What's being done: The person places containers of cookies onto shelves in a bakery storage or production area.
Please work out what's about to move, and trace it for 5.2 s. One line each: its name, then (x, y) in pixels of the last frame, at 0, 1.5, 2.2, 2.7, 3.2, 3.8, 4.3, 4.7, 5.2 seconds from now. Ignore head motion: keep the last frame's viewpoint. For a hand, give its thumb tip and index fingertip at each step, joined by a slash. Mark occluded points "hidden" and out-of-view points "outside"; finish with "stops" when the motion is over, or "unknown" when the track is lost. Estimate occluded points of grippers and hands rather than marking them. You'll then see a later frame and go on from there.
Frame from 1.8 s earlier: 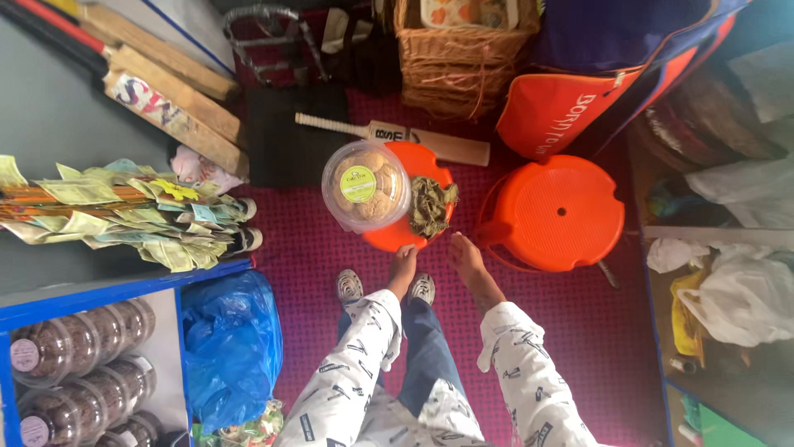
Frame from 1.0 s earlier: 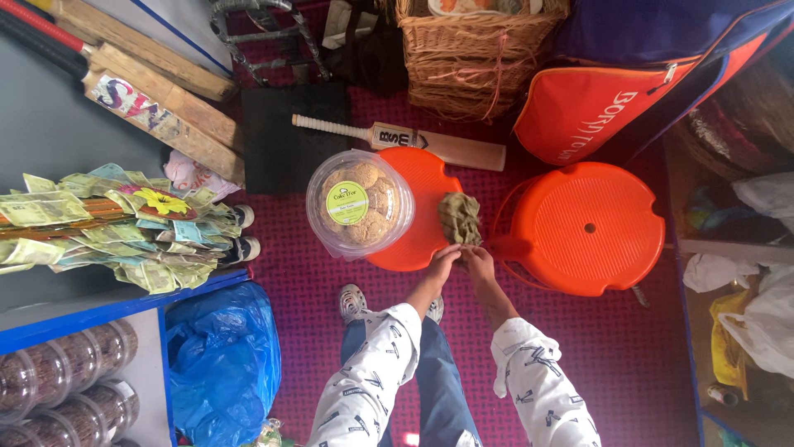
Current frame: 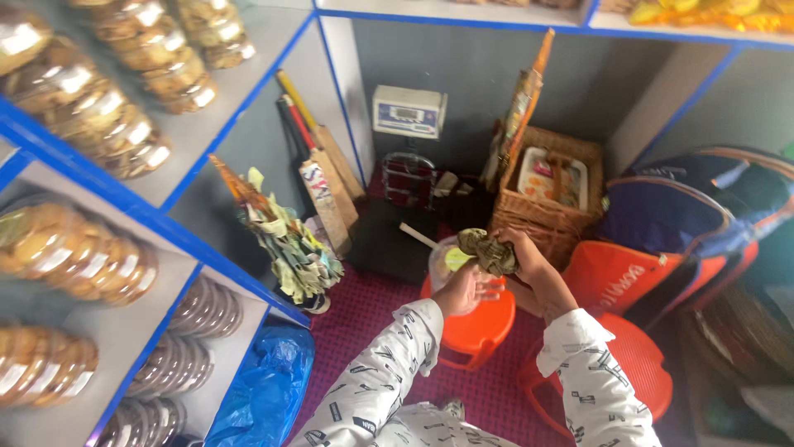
olive green checked cloth: (488, 252) (314, 42) (280, 21) (284, 32) (310, 51) (341, 83) (355, 154) (372, 239) (422, 306)
left hand: (486, 254)/(495, 267) (302, 34)/(293, 35) (286, 33)/(269, 26) (300, 46)/(288, 38) (331, 56)/(325, 50) (345, 83)/(345, 86) (361, 154)/(359, 150) (377, 240)/(373, 233) (422, 304)/(417, 296)
right hand: (493, 255)/(492, 244) (328, 40)/(336, 29) (288, 22)/(279, 9) (295, 46)/(291, 38) (334, 54)/(328, 46) (349, 92)/(346, 88) (357, 145)/(365, 138) (367, 233)/(379, 225) (419, 302)/(436, 291)

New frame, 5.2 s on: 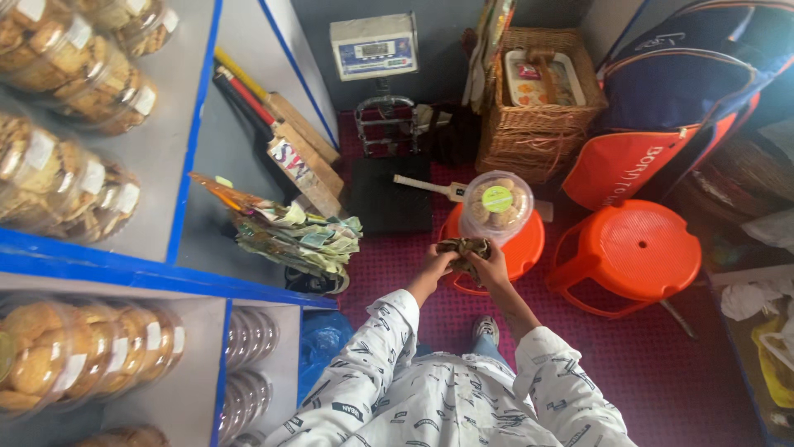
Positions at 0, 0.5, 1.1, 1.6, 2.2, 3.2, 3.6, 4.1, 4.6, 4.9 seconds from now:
olive green checked cloth: (464, 253) (520, 236) (524, 237) (521, 217) (548, 160) (452, 124) (447, 186) (495, 187) (534, 117) (538, 119)
clear cookie tub with green label: (498, 204) (498, 204) (496, 206) (487, 191) (497, 133) (508, 158) (492, 147) (469, 144) (485, 161) (492, 162)
left hand: (460, 251)/(448, 245) (461, 216)/(451, 216) (465, 220)/(457, 212) (454, 204)/(446, 198) (472, 164)/(447, 138) (479, 188)/(451, 160) (468, 186)/(439, 157) (447, 177)/(417, 158) (451, 191)/(423, 167) (453, 194)/(424, 170)
right hand: (460, 251)/(471, 234) (524, 233)/(535, 219) (527, 230)/(527, 225) (522, 209)/(521, 206) (549, 152)/(546, 146) (461, 134)/(449, 95) (461, 191)/(438, 160) (507, 195)/(491, 166) (531, 119)/(521, 100) (521, 133)/(525, 105)

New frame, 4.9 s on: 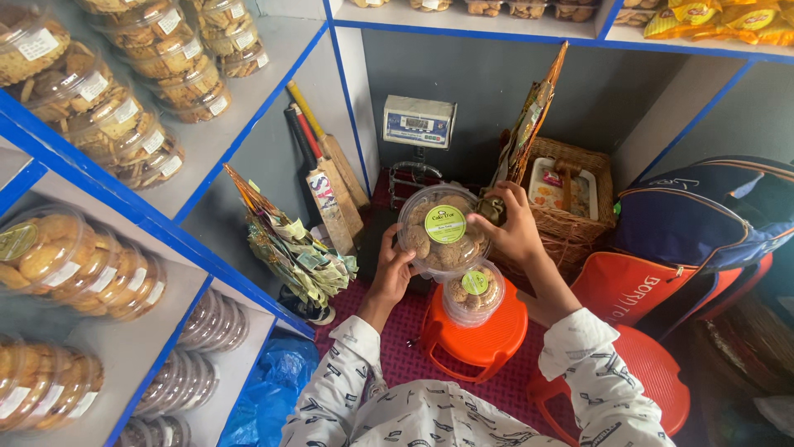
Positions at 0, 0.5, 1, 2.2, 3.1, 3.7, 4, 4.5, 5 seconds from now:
olive green checked cloth: (493, 207) (502, 251) (464, 204) (358, 58) (349, 34) (333, 36) (325, 39) (332, 37) (400, 160)
clear cookie tub with green label: (444, 231) (435, 205) (420, 162) (317, 23) (310, 16) (293, 17) stops
left hand: (413, 251)/(399, 225) (409, 230)/(389, 209) (403, 185)/(377, 166) (308, 55)/(296, 50) (308, 30)/(292, 37) (308, 37)/(293, 36) (306, 22)/(283, 28) (313, 31)/(289, 40) (393, 145)/(391, 142)
right hand: (474, 214)/(486, 194) (495, 255)/(497, 218) (443, 189)/(460, 169) (338, 45)/(353, 39) (332, 30)/(340, 27) (321, 28)/(327, 21) (315, 27)/(320, 22) (322, 23)/(330, 18) (389, 157)/(393, 155)

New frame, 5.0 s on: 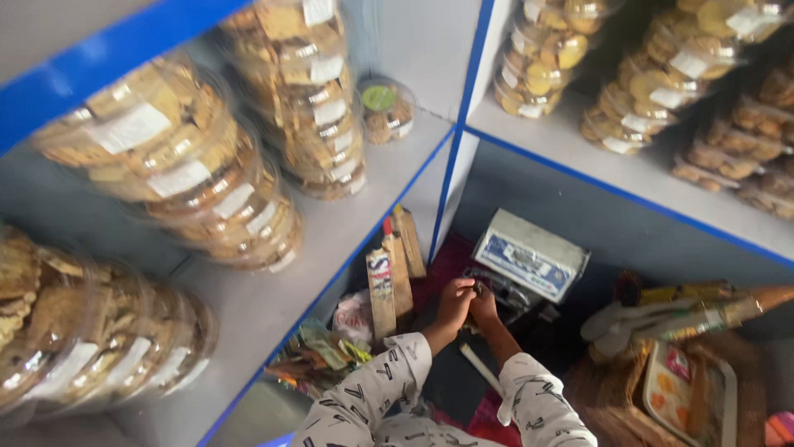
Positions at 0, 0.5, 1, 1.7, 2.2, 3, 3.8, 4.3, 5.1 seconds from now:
olive green checked cloth: (476, 296) outside outside outside outside outside outside outside outside
left hand: (475, 289)/(473, 277) (444, 405)/(447, 402) outside outside outside outside outside outside outside
right hand: (463, 288)/(468, 281) outside outside outside outside outside outside outside outside

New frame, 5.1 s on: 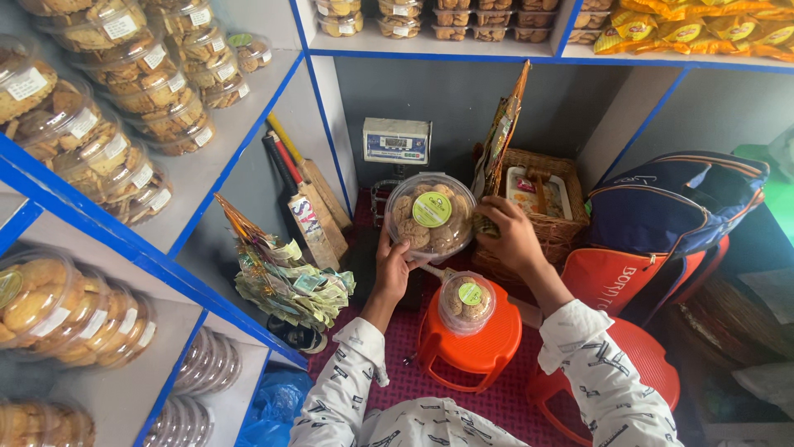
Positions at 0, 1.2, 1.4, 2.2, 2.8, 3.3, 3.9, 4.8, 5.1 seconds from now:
olive green checked cloth: (488, 223) (406, 199) (377, 172) (337, 82) (314, 52) (303, 39) (290, 43) (302, 61) (352, 148)
clear cookie tub with green label: (431, 217) (369, 157) (347, 132) (312, 65) (284, 48) (272, 39) (255, 45) stops
left hand: (408, 239)/(387, 214) (334, 175)/(322, 165) (311, 147)/(301, 135) (295, 82)/(275, 77) (277, 58)/(256, 55) (282, 50)/(249, 51) (272, 44)/(238, 48) (281, 56)/(251, 61) (335, 121)/(332, 119)
right hand: (479, 236)/(475, 209) (384, 177)/(406, 159) (354, 151)/(379, 133) (314, 71)/(338, 52) (288, 45)/(299, 33) (282, 30)/(287, 16) (270, 30)/(277, 23) (291, 49)/(298, 41) (341, 138)/(342, 135)

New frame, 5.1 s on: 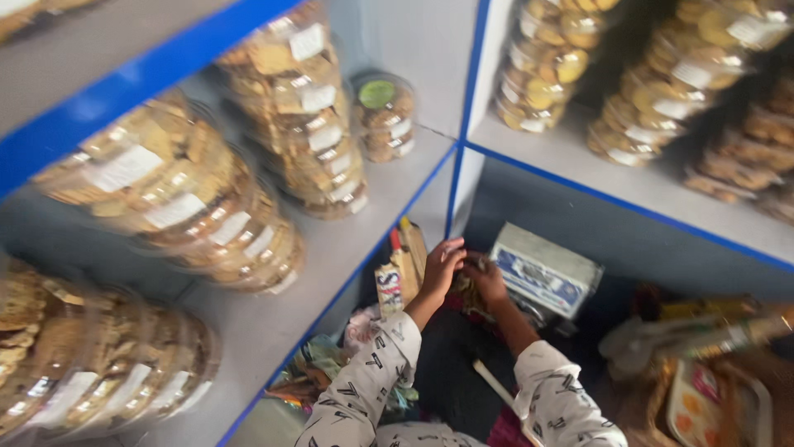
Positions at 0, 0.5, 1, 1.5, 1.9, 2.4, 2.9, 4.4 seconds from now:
olive green checked cloth: (469, 283) outside outside outside outside outside outside outside
left hand: (459, 247)/(456, 236) (452, 417)/(456, 418) outside outside outside outside outside outside
right hand: (460, 265)/(462, 256) outside outside outside outside outside outside outside

